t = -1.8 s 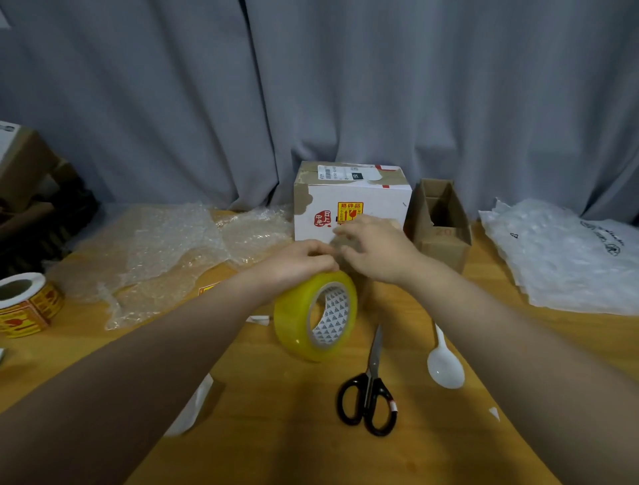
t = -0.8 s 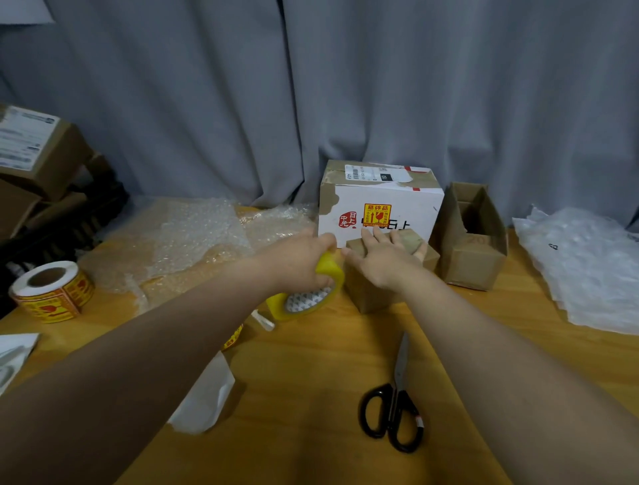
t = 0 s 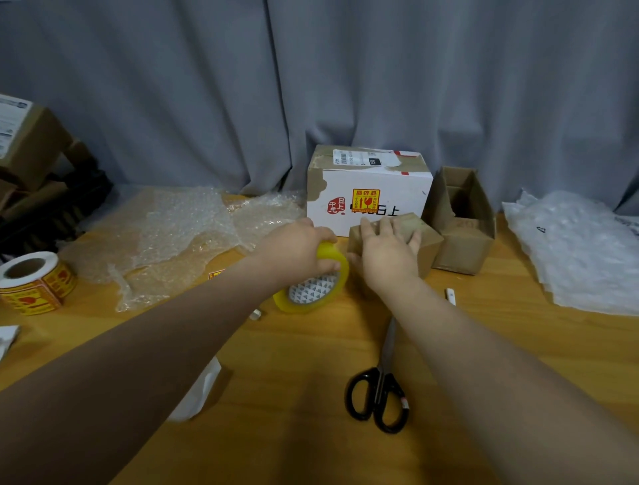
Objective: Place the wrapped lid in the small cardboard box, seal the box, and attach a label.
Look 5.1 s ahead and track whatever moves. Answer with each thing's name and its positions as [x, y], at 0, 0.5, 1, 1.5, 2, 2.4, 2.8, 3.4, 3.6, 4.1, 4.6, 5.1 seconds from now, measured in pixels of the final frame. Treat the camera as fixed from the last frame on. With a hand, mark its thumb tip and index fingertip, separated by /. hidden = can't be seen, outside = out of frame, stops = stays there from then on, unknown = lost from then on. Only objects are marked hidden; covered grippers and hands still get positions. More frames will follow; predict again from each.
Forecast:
yellowish packing tape roll: [312, 279] [310, 280] [315, 282] [311, 283] [306, 284] [298, 288] [292, 286] [294, 287] [294, 289] [284, 302] [298, 309] [310, 310]
black-handled scissors: [381, 380] [381, 380] [381, 380] [418, 387] [416, 373] [422, 340] [389, 312] [367, 297] [372, 297] [383, 305] [375, 313] [375, 313]
small taped brown cardboard box: [395, 250] [394, 251] [384, 261] stops
left hand: [342, 262]/[337, 231] [337, 264]/[340, 232] [346, 253]/[338, 236] [345, 253]/[335, 241] [340, 260]/[330, 242] [342, 240]/[323, 245] [334, 255]/[323, 240] [331, 255]/[323, 255] [326, 255]/[323, 254] [320, 249]/[316, 253] [324, 254]/[320, 258] [332, 253]/[327, 257]
right hand: [353, 247]/[366, 213] [355, 238]/[365, 213] [348, 290]/[377, 301] [396, 378]/[408, 355] [427, 391]/[423, 362] [431, 363]/[419, 331] [380, 302]/[379, 326] [350, 287]/[354, 304] [352, 293]/[361, 310] [384, 316]/[384, 284] [375, 282]/[364, 285] [333, 254]/[338, 259]

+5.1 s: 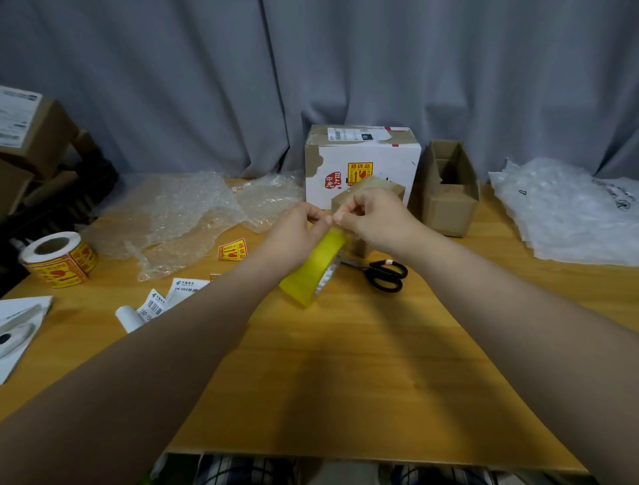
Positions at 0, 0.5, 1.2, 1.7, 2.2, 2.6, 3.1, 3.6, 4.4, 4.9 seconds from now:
yellowish packing tape roll: [313, 268] [330, 274] [322, 300] [331, 311] [331, 311] [331, 311] [332, 309] [388, 296] [389, 302] [389, 302]
small taped brown cardboard box: [371, 200] [371, 200] [371, 200] [367, 206] [357, 205] [348, 212] [322, 217] [314, 231] stops
yellow and red fragile sticker: [230, 284] [230, 284] [230, 284] [230, 284] [230, 284] [230, 284] [230, 284] [264, 268] [319, 243] [337, 243]
left hand: [331, 213]/[327, 218] [339, 210]/[338, 229] [375, 279]/[371, 260] [346, 210]/[352, 178] [352, 219]/[348, 204] [338, 203]/[339, 189] [299, 218]/[301, 198] [250, 292]/[229, 283] [295, 234]/[298, 249] [314, 258]/[319, 261]
right hand: [333, 214]/[337, 218] [347, 218]/[343, 210] [371, 259]/[378, 274] [354, 211]/[369, 190] [359, 232]/[355, 198] [363, 230]/[348, 195] [328, 284]/[316, 262] [390, 254]/[386, 235] [314, 230]/[318, 229] [331, 231]/[335, 218]

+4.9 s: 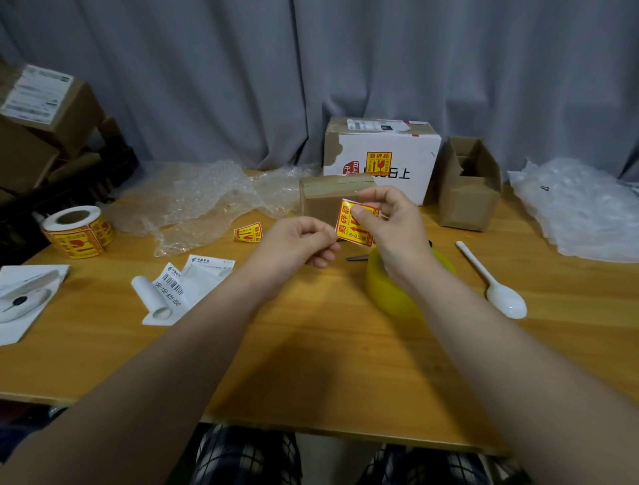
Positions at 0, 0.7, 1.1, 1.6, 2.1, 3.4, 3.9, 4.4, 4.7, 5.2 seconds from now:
yellow and red fragile sticker: [357, 222] [342, 201] [339, 199] [337, 203] [343, 208] [328, 213] [321, 211] stops
left hand: [335, 233]/[340, 236] [327, 219]/[332, 221] [325, 215]/[331, 219] [324, 220]/[331, 222] [328, 225]/[333, 229] [327, 213]/[334, 218] [327, 216]/[333, 223] [323, 221]/[329, 225] [323, 223]/[328, 227] [329, 217]/[335, 230]
right hand: [352, 207]/[357, 194] [333, 217]/[330, 207] [335, 219]/[330, 203] [334, 219]/[329, 210] [337, 210]/[347, 193] [339, 218]/[331, 204] [334, 223]/[346, 192] [327, 226]/[341, 192] [330, 224]/[341, 194] [333, 225]/[339, 197]

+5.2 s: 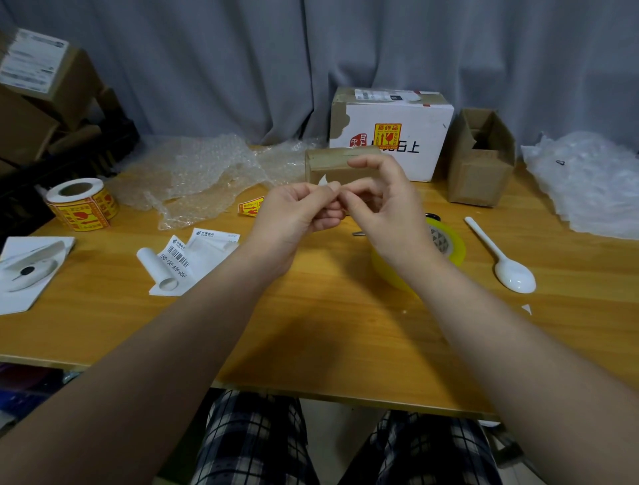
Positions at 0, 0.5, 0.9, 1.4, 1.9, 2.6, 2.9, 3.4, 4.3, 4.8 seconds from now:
yellow and red fragile sticker: [326, 185] [326, 195] [329, 185] [335, 182] [330, 185] [325, 193] [325, 195] [347, 221] [355, 227] [366, 219]
left hand: [337, 186]/[342, 199] [332, 202]/[338, 210] [331, 198]/[338, 204] [332, 196]/[339, 203] [339, 200]/[343, 205] [327, 211]/[335, 216] [328, 208]/[338, 215] [329, 223]/[335, 237] [338, 217]/[341, 215] [339, 229]/[343, 238]
right hand: [341, 195]/[347, 165] [338, 204]/[338, 170] [343, 200]/[339, 197] [342, 203]/[339, 194] [345, 199]/[343, 199] [337, 212]/[336, 211] [339, 208]/[336, 210] [342, 213]/[347, 180] [346, 215]/[351, 210] [350, 207]/[357, 199]

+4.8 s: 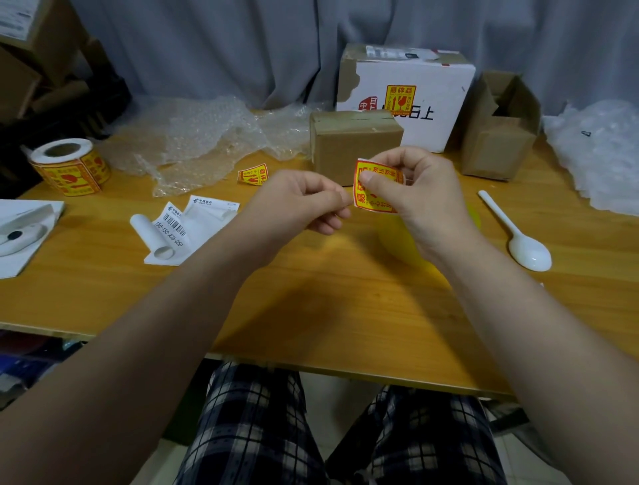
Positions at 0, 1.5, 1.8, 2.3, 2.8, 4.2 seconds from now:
yellow and red fragile sticker: [377, 186] [344, 164] [354, 181] [357, 189] [358, 191] [344, 170]
left hand: [347, 198]/[351, 207] [347, 180]/[352, 184] [345, 175]/[354, 178] [345, 183]/[352, 185] [354, 185]/[355, 190] [343, 174]/[349, 184]
right hand: [360, 173]/[367, 163] [359, 176]/[351, 163] [354, 177]/[344, 158] [355, 179]/[345, 166] [357, 177]/[351, 182] [360, 161]/[345, 171]

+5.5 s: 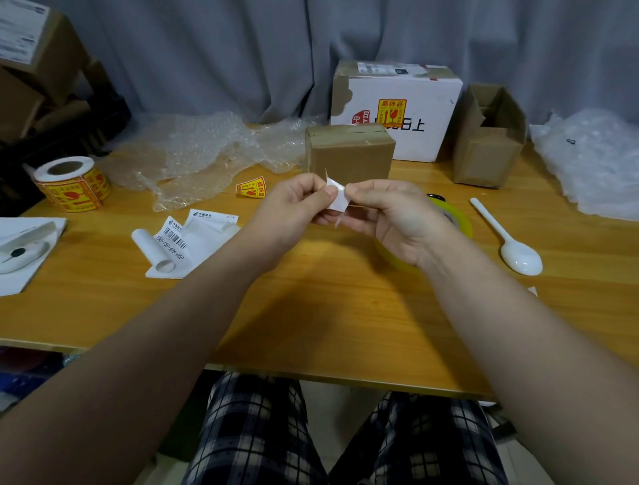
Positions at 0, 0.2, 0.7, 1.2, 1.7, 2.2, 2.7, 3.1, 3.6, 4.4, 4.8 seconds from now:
yellow and red fragile sticker: [337, 197] [340, 200] [339, 200] [342, 202] [345, 196] [345, 201] [346, 205] [341, 193] [343, 183] stops
left hand: [335, 190]/[336, 204] [338, 195]/[335, 209] [334, 193]/[337, 210] [339, 198]/[344, 213] [339, 193]/[349, 206] [337, 179]/[341, 196] [340, 186]/[337, 200] [334, 175]/[339, 191] [335, 164]/[341, 186] [342, 170]/[344, 190] [343, 179]/[349, 181]
right hand: [345, 190]/[340, 194] [339, 177]/[330, 191] [343, 181]/[342, 200] [338, 197]/[340, 195] [345, 186]/[342, 190] [344, 189]/[340, 191] [344, 186]/[342, 194] [345, 179]/[339, 187] [343, 174]/[339, 179] [353, 170]/[347, 175] [347, 174]/[341, 187]

